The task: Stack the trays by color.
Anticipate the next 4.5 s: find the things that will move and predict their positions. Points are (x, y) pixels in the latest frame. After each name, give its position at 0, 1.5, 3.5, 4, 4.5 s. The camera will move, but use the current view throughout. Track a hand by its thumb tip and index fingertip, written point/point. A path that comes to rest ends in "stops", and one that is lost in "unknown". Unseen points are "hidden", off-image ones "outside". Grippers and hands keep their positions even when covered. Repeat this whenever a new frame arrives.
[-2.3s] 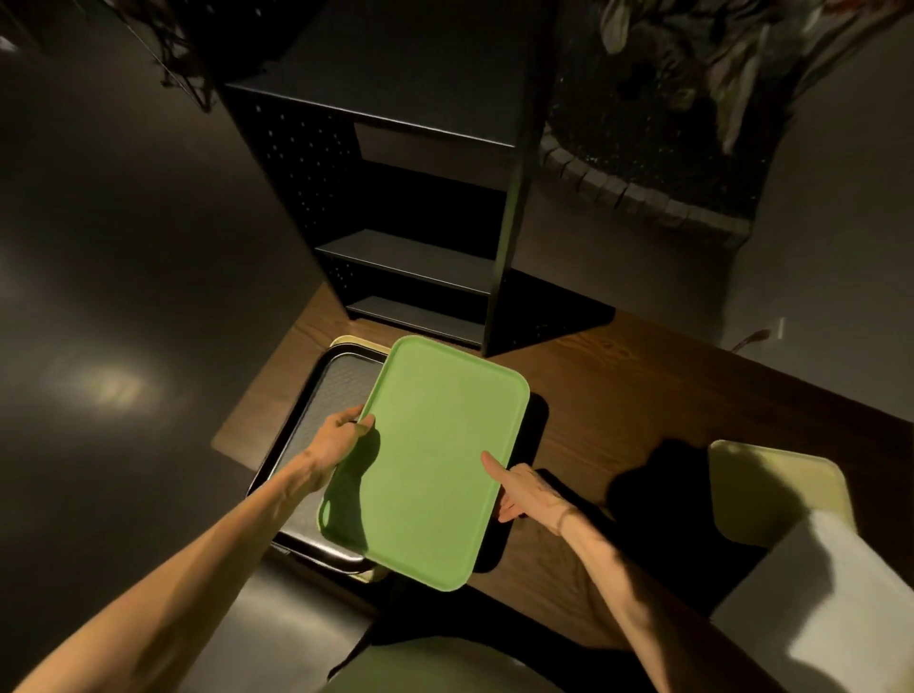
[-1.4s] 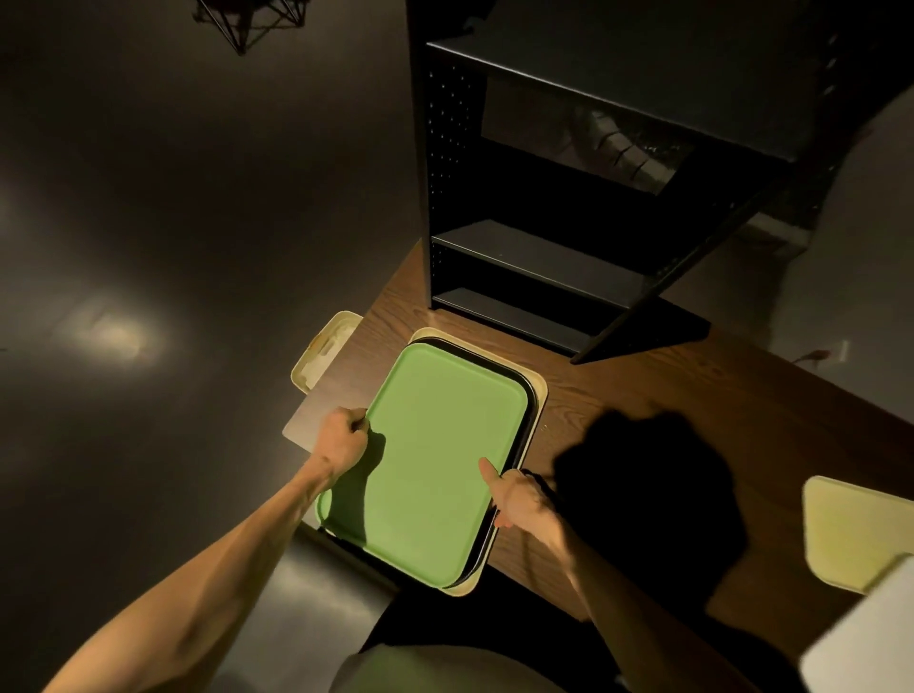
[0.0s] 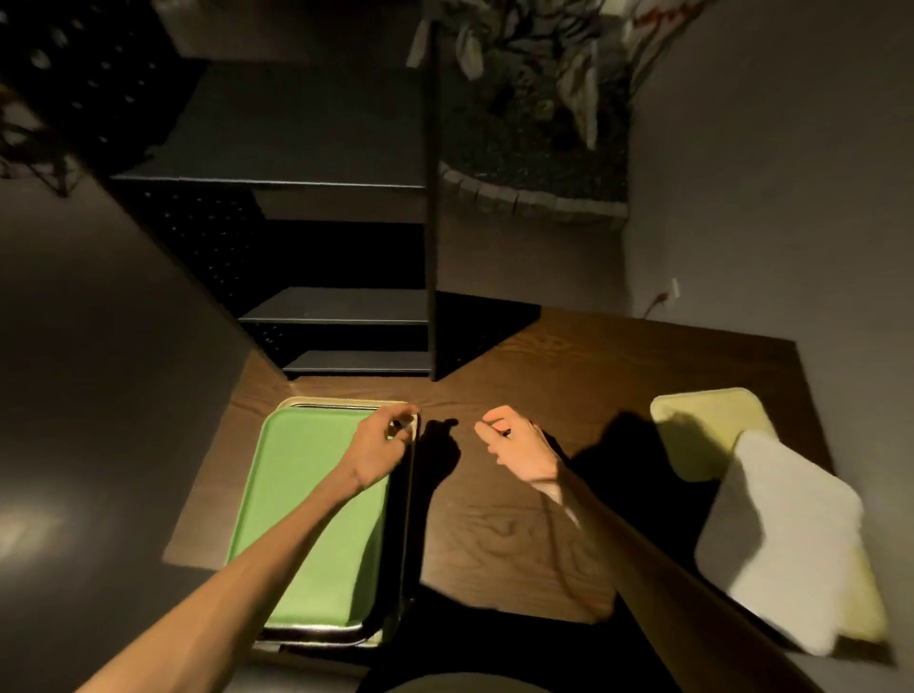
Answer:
white tray: (780, 537) (741, 526) (563, 459) (576, 454) (569, 452)
small yellow tray: (710, 432) (710, 432) (710, 432) (710, 432) (733, 434)
small yellow tray: (861, 597) (861, 597) (721, 448) (698, 442) (722, 431)
left hand: (402, 433)/(417, 415) (699, 552)/(700, 552) (588, 462)/(594, 457) (601, 454)/(607, 450) (597, 448)/(593, 448)
right hand: (475, 424)/(481, 427) (824, 596)/(852, 603) (726, 441)/(733, 443) (697, 460)/(703, 486) (740, 470)/(731, 475)

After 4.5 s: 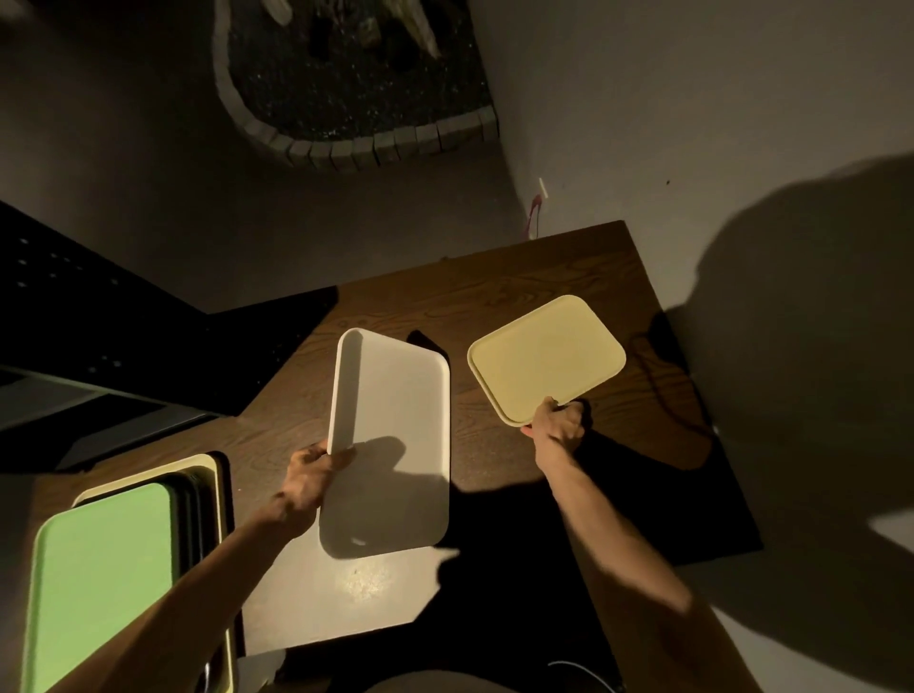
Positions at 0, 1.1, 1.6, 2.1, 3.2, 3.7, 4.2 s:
white tray: (387, 443) (238, 496) (124, 615) (90, 628) (82, 630) (85, 626) (68, 636)
small yellow tray: (547, 363) (288, 481) (188, 590) (151, 605) (141, 613) (152, 609) (140, 617)
small yellow tray: (547, 359) (234, 497) (109, 620) (72, 635) (66, 638) (75, 633) (59, 642)
left hand: (355, 453)/(360, 451) (200, 542)/(212, 530) (99, 646)/(95, 644) (32, 646)/(31, 660) (25, 669)/(23, 654) (24, 646)/(16, 652) (7, 647)/outside
right hand: (556, 403)/(552, 410) (298, 469)/(319, 438) (157, 578)/(178, 567) (95, 623)/(163, 609) (113, 599)/(166, 604) (127, 596)/(181, 587) (119, 597)/(175, 587)

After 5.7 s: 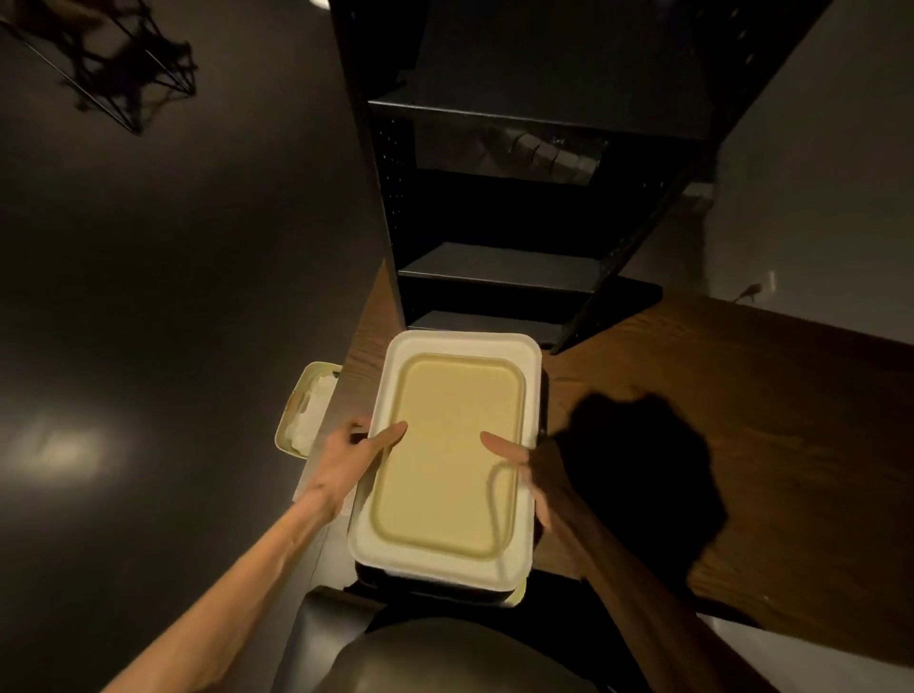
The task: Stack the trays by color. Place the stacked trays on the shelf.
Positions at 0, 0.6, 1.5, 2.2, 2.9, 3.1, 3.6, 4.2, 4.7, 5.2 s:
green-topped tray stack: (443, 620) (531, 525) (539, 223) (541, 197) (547, 136) stops
white tray: (450, 459) (473, 372) (521, 177) (533, 89) (539, 44) stops
small yellow tray: (448, 459) (473, 365) (526, 173) (537, 89) (541, 42) stops
small yellow tray: (448, 454) (476, 362) (532, 156) (543, 66) (547, 16) stops
black tray stack: (436, 590) (436, 590) (436, 590) (436, 590) (436, 590) (436, 590) (436, 590) (450, 482) (449, 484) (457, 472)
left hand: (405, 427)/(385, 434) (438, 396)/(437, 395) (466, 204)/(472, 225) (472, 63)/(479, 104) (488, 55)/(494, 98) (457, 208)/(454, 221) (397, 429)/(403, 430) (394, 498)/(375, 497) (398, 484)/(381, 492) (401, 466)/(381, 476)
right hand: (472, 441)/(486, 433) (587, 385)/(571, 352) (695, 81)/(637, 122) (687, 84)/(611, 127) (680, 60)/(606, 106) (601, 200)/(580, 198) (506, 424)/(516, 415) (494, 485)/(527, 461) (497, 476)/(522, 472) (513, 437)/(522, 438)

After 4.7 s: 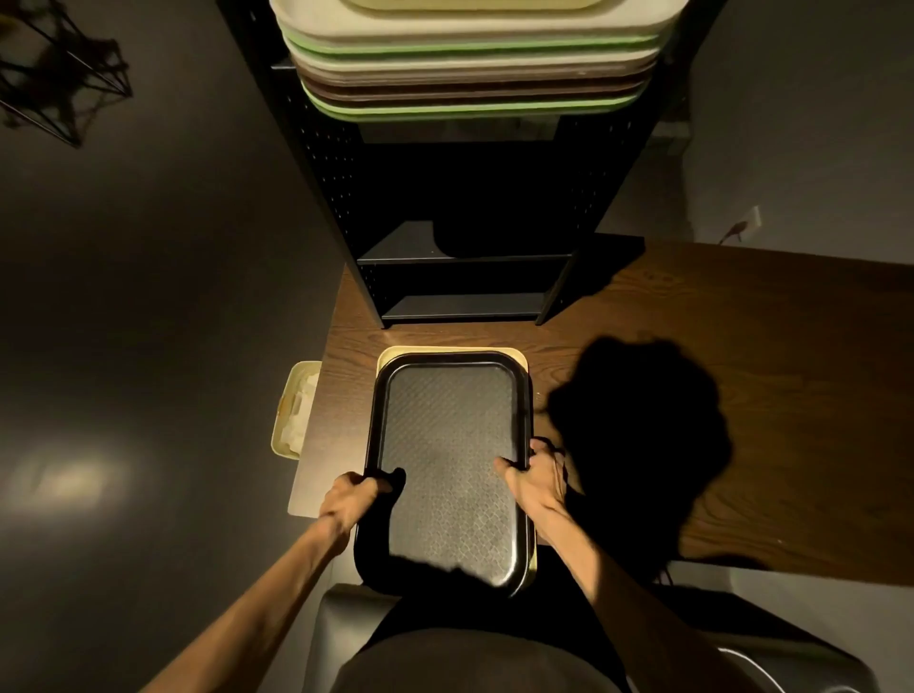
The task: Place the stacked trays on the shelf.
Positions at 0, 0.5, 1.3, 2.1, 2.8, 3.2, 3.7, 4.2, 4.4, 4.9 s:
black tray stack: (447, 473) (451, 491) (477, 383) (469, 281) (464, 245) (459, 250) stops
large yellow tray: (453, 350) (453, 350) (453, 350) (453, 350) (453, 350) (453, 350) (445, 473) (450, 484) (463, 486) (477, 436)
left hand: (390, 484)/(376, 493) (390, 467)/(373, 478) (396, 385)/(408, 382) (409, 355)/(416, 349) (409, 264)/(401, 281) (404, 262)/(399, 283) (376, 479)/(361, 472) (386, 515)/(381, 513) (392, 515)/(387, 502) (406, 482)/(402, 457)
right hand: (493, 461)/(520, 452) (503, 421)/(514, 419) (547, 298)/(538, 306) (535, 337)/(516, 353) (522, 275)/(517, 284) (514, 281)/(511, 290) (512, 475)/(533, 453) (512, 499)/(516, 496) (542, 479)/(531, 476) (548, 414)/(549, 411)

